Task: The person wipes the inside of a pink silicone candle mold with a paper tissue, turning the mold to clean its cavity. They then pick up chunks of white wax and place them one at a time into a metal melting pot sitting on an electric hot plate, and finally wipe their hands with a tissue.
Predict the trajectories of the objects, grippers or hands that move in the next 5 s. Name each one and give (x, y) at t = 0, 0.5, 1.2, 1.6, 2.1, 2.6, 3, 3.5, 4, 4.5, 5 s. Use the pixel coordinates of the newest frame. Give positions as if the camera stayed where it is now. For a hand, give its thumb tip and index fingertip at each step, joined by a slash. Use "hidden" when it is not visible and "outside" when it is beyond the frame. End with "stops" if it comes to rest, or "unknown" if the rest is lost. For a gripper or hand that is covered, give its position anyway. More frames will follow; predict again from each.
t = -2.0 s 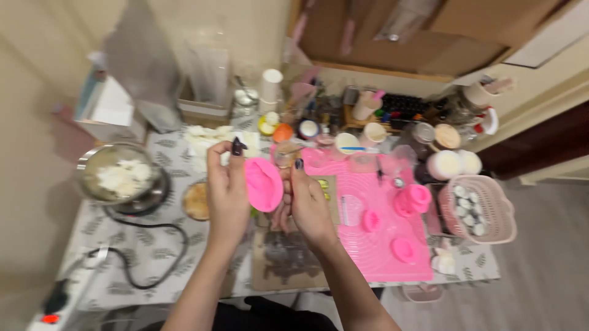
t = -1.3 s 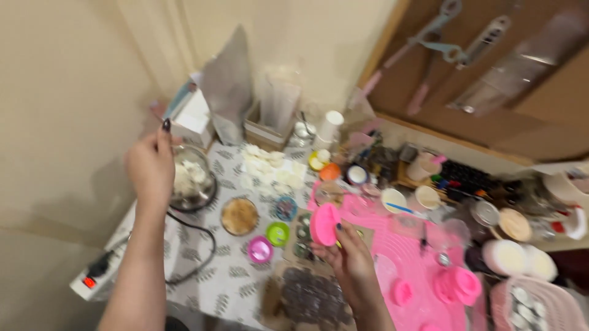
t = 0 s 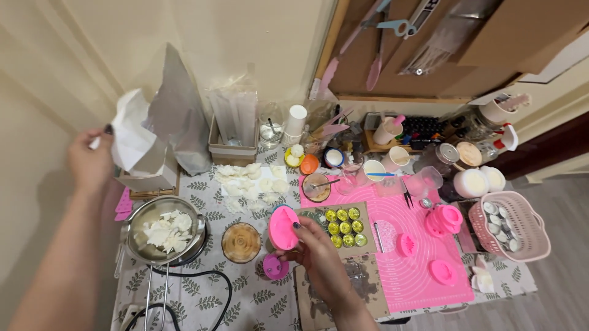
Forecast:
pink oval silicone mold with leaf-shaped cavity: (284, 228) (288, 226) (321, 216) (370, 244) (455, 273) (441, 286) (414, 272) (346, 285) (274, 254) (240, 240) (264, 224)
white paper tissue: (132, 131) (148, 149) (158, 153) stops
left hand: (111, 137)/(107, 136) (141, 161)/(138, 162) (167, 193)/(165, 197) (366, 260)/(349, 219) (441, 270)/(433, 254) (423, 273)/(438, 262) (404, 262)/(412, 244) (330, 279)/(338, 255) (251, 238)/(272, 223) (213, 227)/(237, 213) (241, 209)/(261, 195)
right hand: (296, 228)/(286, 222) (301, 227)/(296, 218) (333, 223)/(329, 211) (386, 244)/(374, 235) (470, 276)/(453, 257) (470, 292)/(454, 272) (479, 309)/(469, 289) (422, 268)/(417, 263) (330, 244)/(327, 226) (282, 251)/(272, 230) (279, 262)/(277, 240)

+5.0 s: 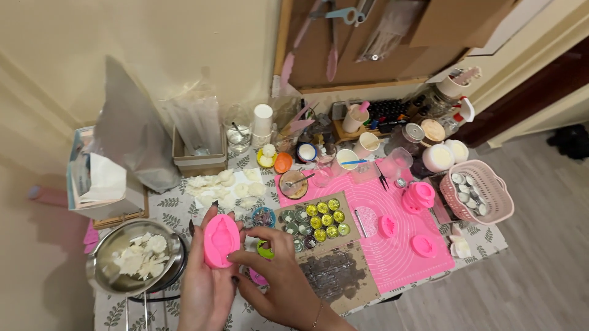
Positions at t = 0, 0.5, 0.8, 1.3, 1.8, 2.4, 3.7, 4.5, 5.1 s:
pink oval silicone mold with leaf-shaped cavity: (222, 241) (214, 241) (134, 279) outside (69, 295) (312, 242) hidden (470, 245) (467, 228)
white paper tissue: (106, 180) (106, 180) (106, 180) (82, 176) (97, 295) (323, 253) (472, 215) (487, 219) (473, 220)
left hand: (192, 231)/(215, 210) (184, 232)/(210, 210) (88, 283)/(121, 248) outside (12, 304)/(47, 244) (299, 229)/(308, 202) (470, 217)/(464, 190) (458, 225)/(462, 219) (453, 209)/(461, 192)
right hand: (239, 280)/(233, 258) (243, 294)/(228, 275) (194, 247)/(194, 239) (69, 212)/(66, 199) (106, 280)/(92, 274) (331, 254)/(323, 245) (485, 229)/(491, 216) (502, 218)/(502, 203) (496, 217)/(489, 200)

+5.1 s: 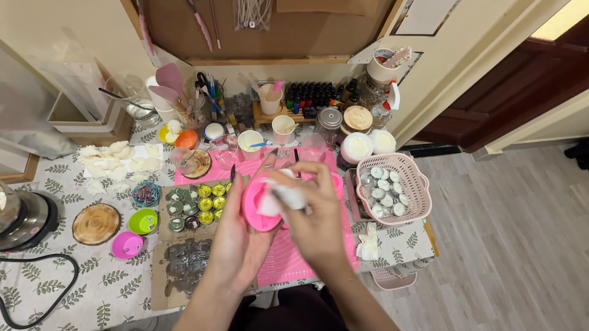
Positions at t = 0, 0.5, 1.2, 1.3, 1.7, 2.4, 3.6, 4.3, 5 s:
pink oval silicone mold with leaf-shaped cavity: (263, 201) (267, 189) (267, 208) (268, 209) (259, 207) (256, 218) (248, 210) (276, 250) (277, 247)
pink silicone mold with dotted strawberry cavity: (322, 241) (322, 241) (322, 241) (322, 241) (322, 241) (322, 241) (322, 241) (324, 243) (299, 213)
white paper tissue: (282, 196) (273, 221) (293, 205) (293, 205) (284, 212) (279, 225) (273, 239) (333, 290) (328, 272)
left hand: (235, 176)/(274, 162) (245, 174)/(276, 156) (245, 183)/(271, 178) (245, 183)/(269, 179) (237, 185)/(264, 177) (235, 192)/(267, 178) (215, 193)/(250, 180) (272, 236)/(269, 237) (270, 207)/(299, 192)
right hand: (284, 190)/(280, 169) (274, 203)/(275, 184) (286, 189)/(282, 174) (285, 187)/(283, 176) (277, 191)/(274, 185) (280, 201)/(271, 193) (282, 249)/(266, 214) (323, 258)/(338, 233) (314, 236)/(323, 197)

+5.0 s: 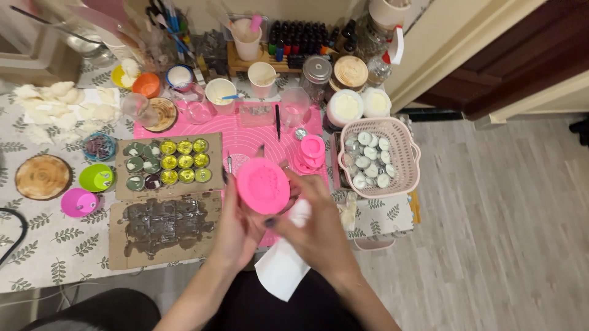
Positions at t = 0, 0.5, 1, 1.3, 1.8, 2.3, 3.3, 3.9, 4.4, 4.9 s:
pink silicone mold with dotted strawberry cavity: (263, 186) (210, 185) (195, 199) (192, 195) (186, 204) (150, 208) (158, 211) (93, 201) (100, 197) (142, 194)
white paper tissue: (284, 257) (294, 184) (243, 207) (248, 194) (225, 213) (209, 246) (165, 206) (280, 232) (232, 229) (229, 259)
left hand: (228, 176)/(267, 160) (178, 164)/(234, 144) (176, 175)/(232, 158) (177, 170)/(224, 162) (176, 179)/(220, 169) (145, 176)/(202, 163) (159, 168)/(198, 172) (100, 146)/(174, 130) (102, 135)/(194, 113) (125, 123)/(225, 103)
right hand: (274, 216)/(291, 171) (301, 185)/(299, 160) (239, 193)/(243, 173) (264, 175)/(264, 168) (226, 169)/(223, 163) (223, 187)/(220, 174) (171, 182)/(165, 171) (269, 188)/(270, 177) (257, 205)/(256, 193) (244, 191)/(256, 176)

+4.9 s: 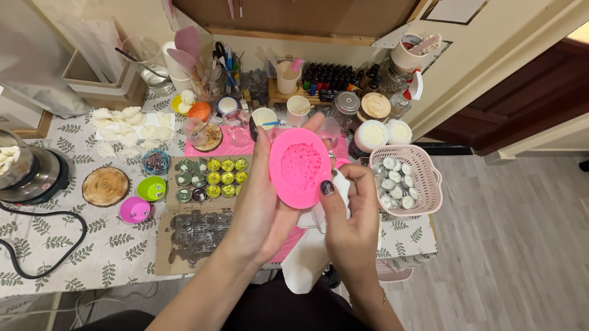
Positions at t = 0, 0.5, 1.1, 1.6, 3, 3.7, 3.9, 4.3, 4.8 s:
pink silicone mold with dotted strawberry cavity: (300, 168) (284, 184) (293, 195) (308, 164) (253, 163) (248, 173) (251, 171) (256, 156) (275, 177)
white paper tissue: (313, 241) (315, 261) (305, 274) (317, 240) (294, 240) (280, 249) (276, 249) (286, 246) (313, 256)
left hand: (256, 131)/(316, 120) (268, 140)/(293, 142) (272, 145)/(308, 146) (283, 160)/(251, 121) (214, 137)/(238, 132) (197, 140)/(225, 115) (196, 133)/(222, 114) (281, 186)/(237, 109) (293, 205)/(270, 137)
right hand: (325, 187)/(334, 176) (308, 187)/(299, 179) (325, 195)/(302, 175) (321, 169)/(323, 152) (290, 147)/(268, 156) (296, 159)/(271, 166) (291, 162)/(265, 161) (291, 167)/(284, 172) (315, 192)/(305, 202)

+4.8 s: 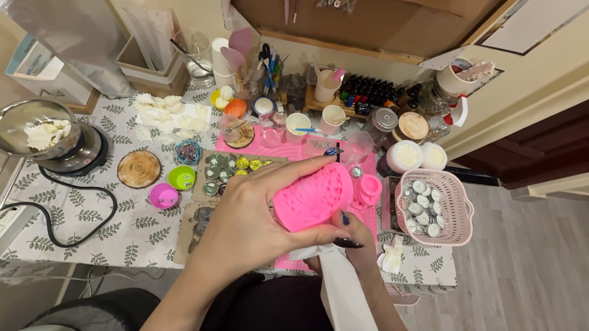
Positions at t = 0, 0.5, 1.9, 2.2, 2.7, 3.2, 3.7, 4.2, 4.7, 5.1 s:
pink silicone mold with dotted strawberry cavity: (312, 197) (291, 184) (352, 176) (338, 184) (336, 173) (337, 194) (343, 186) (351, 186) (355, 194) (354, 198)
white paper tissue: (341, 285) (326, 260) (364, 208) (364, 208) (354, 219) (389, 172) (378, 202) (452, 174) (402, 203) (421, 229)
left hand: (339, 237)/(323, 162) (296, 187)/(308, 176) (361, 173)/(354, 168) (342, 176)/(338, 168) (333, 152)/(367, 157) (326, 169)/(363, 167) (336, 163)/(364, 171) (346, 160)/(381, 167) (352, 175)/(388, 176) (354, 170)/(382, 177)
right hand: (345, 215)/(333, 223) (315, 205)/(306, 181) (437, 120)/(441, 121) (435, 125)/(467, 123) (333, 243)/(337, 227) (363, 190)/(359, 165) (358, 208)/(346, 193) (409, 191)/(402, 176) (375, 211)/(366, 200) (378, 247)/(368, 240)

